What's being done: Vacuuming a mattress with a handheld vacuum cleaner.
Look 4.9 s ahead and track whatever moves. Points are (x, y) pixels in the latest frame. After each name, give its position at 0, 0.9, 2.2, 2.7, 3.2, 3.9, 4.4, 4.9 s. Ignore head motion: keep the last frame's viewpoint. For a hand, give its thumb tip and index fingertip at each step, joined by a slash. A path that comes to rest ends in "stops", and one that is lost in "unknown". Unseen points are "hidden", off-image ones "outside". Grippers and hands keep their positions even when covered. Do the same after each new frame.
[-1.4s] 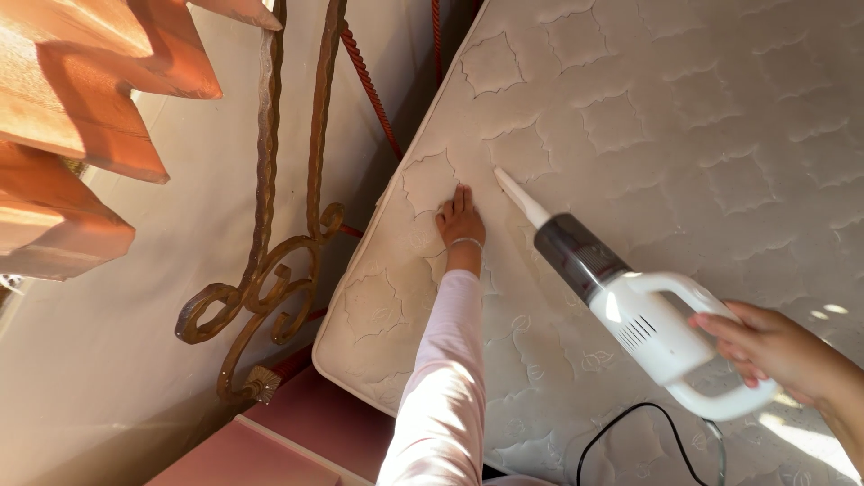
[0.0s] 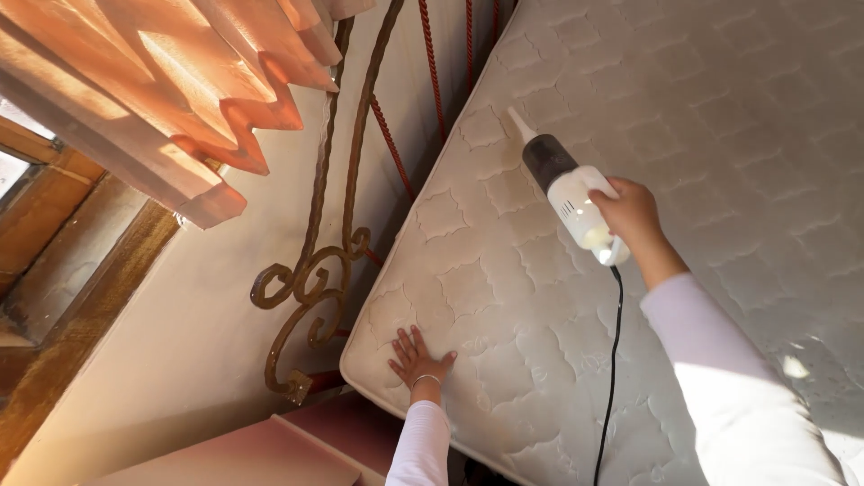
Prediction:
white corded handheld vacuum cleaner: (572, 193) (571, 197) (588, 207) (533, 199) (519, 189) (557, 278) (551, 294) (564, 310)
left hand: (455, 353)/(412, 324) (458, 351)/(412, 324) (457, 351)/(411, 324) (457, 350)/(410, 324) (457, 349)/(410, 323) (454, 360)/(412, 333) (474, 414)/(446, 389) (463, 421)/(439, 397)
right hand: (593, 195)/(596, 189) (602, 181)/(606, 187) (614, 196)/(625, 197) (555, 199)/(567, 189) (542, 177)/(549, 186) (589, 278)/(585, 299) (571, 299)/(574, 315) (591, 317)/(589, 337)

